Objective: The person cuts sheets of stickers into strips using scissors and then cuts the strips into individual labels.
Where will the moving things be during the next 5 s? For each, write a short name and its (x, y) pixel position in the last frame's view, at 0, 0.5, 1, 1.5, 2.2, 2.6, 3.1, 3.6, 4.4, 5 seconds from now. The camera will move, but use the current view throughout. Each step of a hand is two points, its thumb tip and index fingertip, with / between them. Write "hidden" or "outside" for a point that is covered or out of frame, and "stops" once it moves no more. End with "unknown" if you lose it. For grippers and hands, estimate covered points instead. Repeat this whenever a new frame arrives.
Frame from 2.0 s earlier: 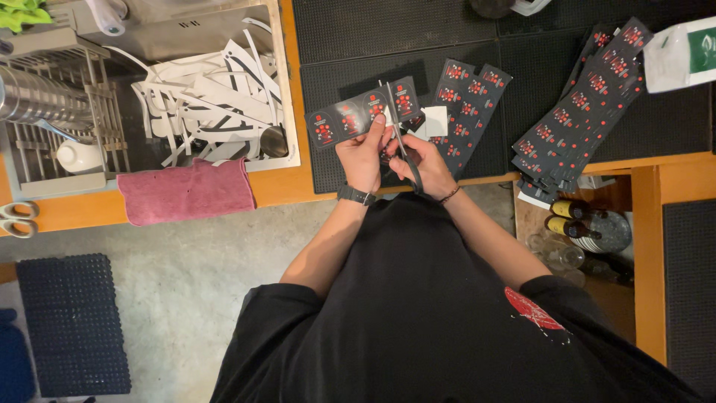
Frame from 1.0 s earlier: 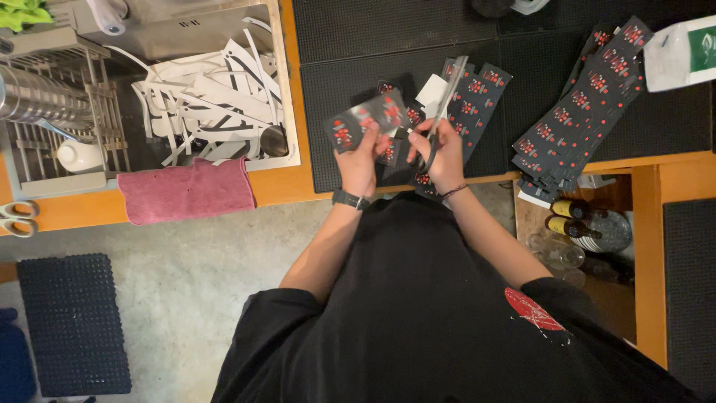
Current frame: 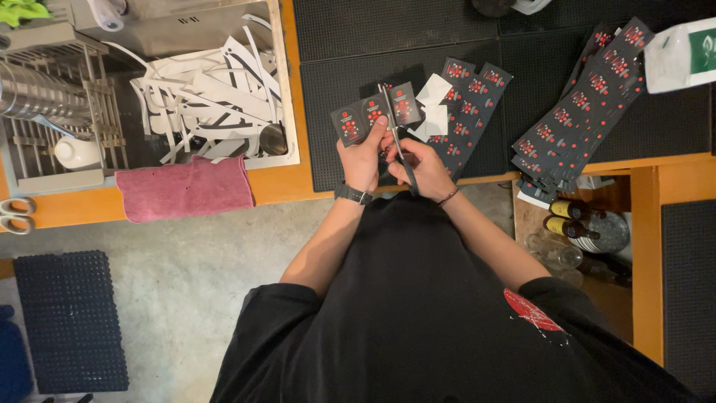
dark-handled scissors: (397, 143) (426, 125) (408, 146) (398, 143) (439, 163) (486, 156) (455, 147) (465, 121) (431, 142) (408, 140)
black and red sticker strip: (451, 110) (451, 110) (451, 110) (451, 110) (451, 110) (463, 127) (467, 117) (445, 114) (357, 103) (358, 113)
left hand: (380, 119)/(379, 118) (399, 132)/(397, 132) (365, 115)/(370, 116) (381, 120)/(385, 123) (376, 136)/(356, 125) (424, 192)/(438, 163) (422, 162)/(428, 154) (411, 145)/(410, 131) (394, 109)/(365, 79) (391, 120)/(367, 92)
right hand: (389, 166)/(389, 156) (402, 144)/(410, 138) (392, 166)/(398, 155) (387, 167)/(390, 156) (424, 167)/(428, 165) (467, 166)/(473, 167) (440, 166)/(451, 157) (439, 143)/(449, 135) (417, 168)/(416, 155) (396, 166)/(397, 155)

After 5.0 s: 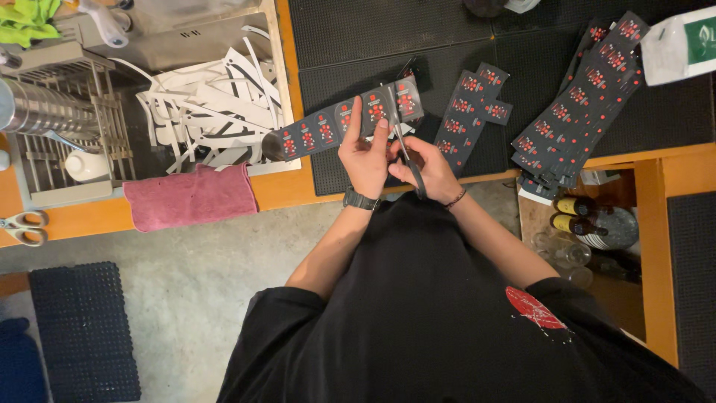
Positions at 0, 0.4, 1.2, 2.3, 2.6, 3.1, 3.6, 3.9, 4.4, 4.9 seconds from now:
black and red sticker strip: (347, 118) (355, 115) (341, 118) (344, 111) (361, 113) (361, 115) (352, 113) (355, 112) (374, 116) (361, 118)
left hand: (384, 124)/(359, 97) (385, 127)/(361, 101) (379, 125)/(355, 100) (373, 121)/(354, 100) (379, 122)/(371, 105) (381, 122)/(369, 102) (375, 122)/(360, 103) (363, 117)/(353, 99) (382, 127)/(374, 108) (380, 126)/(362, 105)

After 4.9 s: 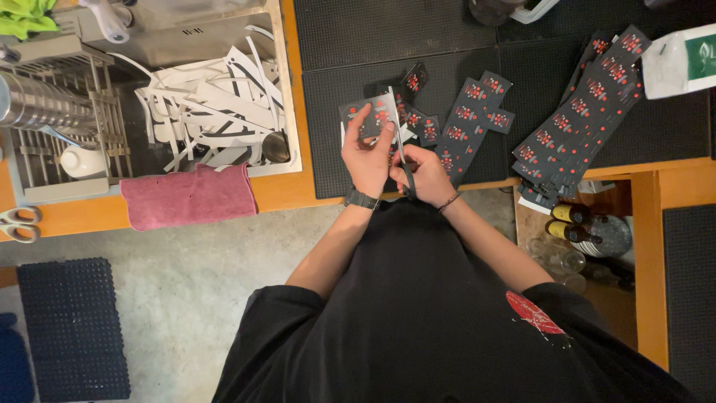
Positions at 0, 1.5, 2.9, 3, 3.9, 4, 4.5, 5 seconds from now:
dark-handled scissors: (401, 146) (403, 147) (456, 155) (453, 150) (446, 144) (432, 150) (413, 154) (414, 149)
black and red sticker strip: (368, 118) (395, 114) hidden hidden hidden hidden hidden hidden
black and red sticker strip: (459, 133) (459, 133) (415, 135) (414, 134) (400, 119) (385, 106) (371, 114) (375, 118)
left hand: (388, 126)/(370, 105) (391, 125)/(387, 109) (386, 147)/(388, 146) (377, 149)/(384, 147) (408, 144)/(388, 94) (405, 132)/(386, 89) (396, 125)/(381, 101) (402, 130)/(389, 107)
right hand: (390, 171)/(395, 167) (393, 174)/(398, 169) (441, 165)/(436, 162) (438, 155)/(433, 155) (428, 165)/(426, 148) (415, 184)/(415, 157) (398, 181)/(397, 160) (400, 174)/(402, 164)

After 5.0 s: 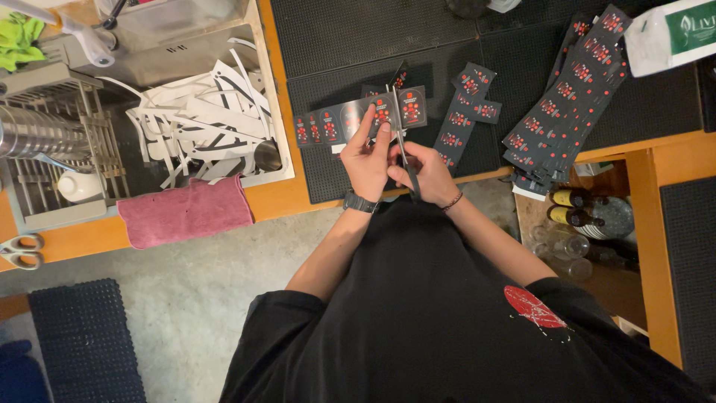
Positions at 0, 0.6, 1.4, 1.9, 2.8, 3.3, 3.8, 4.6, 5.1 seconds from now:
black and red sticker strip: (358, 118) (335, 122) (349, 126) (339, 118) (360, 121) (347, 122) (352, 115) (373, 117) (362, 112)
left hand: (387, 128)/(373, 106) (365, 122)/(344, 99) (382, 125)/(367, 103) (377, 125)/(355, 101) (381, 129)/(372, 109) (378, 128)/(354, 105) (370, 125)/(357, 104) (383, 128)/(372, 106) (375, 124)/(358, 103)

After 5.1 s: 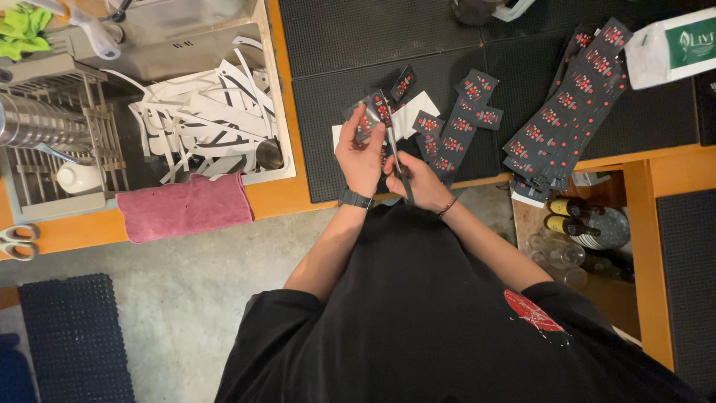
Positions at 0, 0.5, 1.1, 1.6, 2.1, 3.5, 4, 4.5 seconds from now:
dark-handled scissors: (395, 156) (390, 153) (396, 156) (397, 155) (397, 152) (463, 147) (458, 134) (444, 132)
black and red sticker strip: (368, 114) (363, 111) (390, 123) (392, 123) (391, 119) hidden hidden hidden
black and red sticker strip: (461, 125) (461, 125) (461, 125) (461, 125) (461, 125) (458, 122) (396, 119) (388, 117)
left hand: (381, 127)/(364, 105) (371, 126)/(356, 104) (383, 135)/(374, 115) (381, 136)/(376, 114) (382, 131)/(369, 109) (425, 168)/(431, 160) (342, 134)/(341, 132) (343, 141)/(342, 138)
right hand: (384, 182)/(388, 173) (382, 184)/(386, 173) (386, 180)/(388, 170) (387, 176)/(389, 169) (387, 175)/(392, 173) (444, 157)/(448, 152) (438, 131)/(439, 137) (423, 129)/(427, 132)

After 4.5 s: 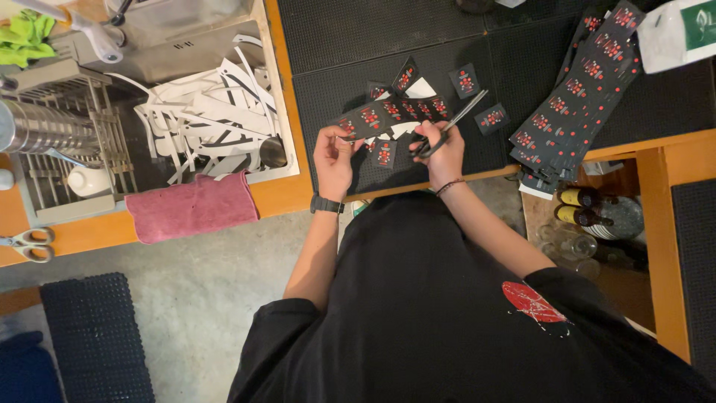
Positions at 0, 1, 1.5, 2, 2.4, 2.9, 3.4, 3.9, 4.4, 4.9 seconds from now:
dark-handled scissors: (450, 125) (422, 126) (386, 154) (399, 143) (399, 142) (401, 140) (395, 143) (394, 143) (396, 143) (390, 148)
black and red sticker strip: (392, 112) (377, 128) (316, 116) (342, 121) (344, 120) (327, 123) (338, 120) (346, 122) (336, 122) (351, 123)
left hand: (347, 137)/(346, 134) (407, 159)/(379, 113) (350, 115)/(317, 95) (371, 126)/(355, 104) (374, 127)/(358, 104) (369, 125)/(343, 102) (372, 126)/(352, 102) (380, 127)/(360, 104) (362, 124)/(349, 103) (369, 124)/(363, 107)
right hand: (428, 122)/(432, 125) (404, 142)/(407, 110) (385, 188)/(384, 174) (390, 163)/(386, 154) (390, 162)/(387, 156) (391, 163)/(390, 159) (388, 167)/(384, 155) (386, 166)/(387, 158) (387, 161)/(387, 160) (382, 172)/(383, 160)

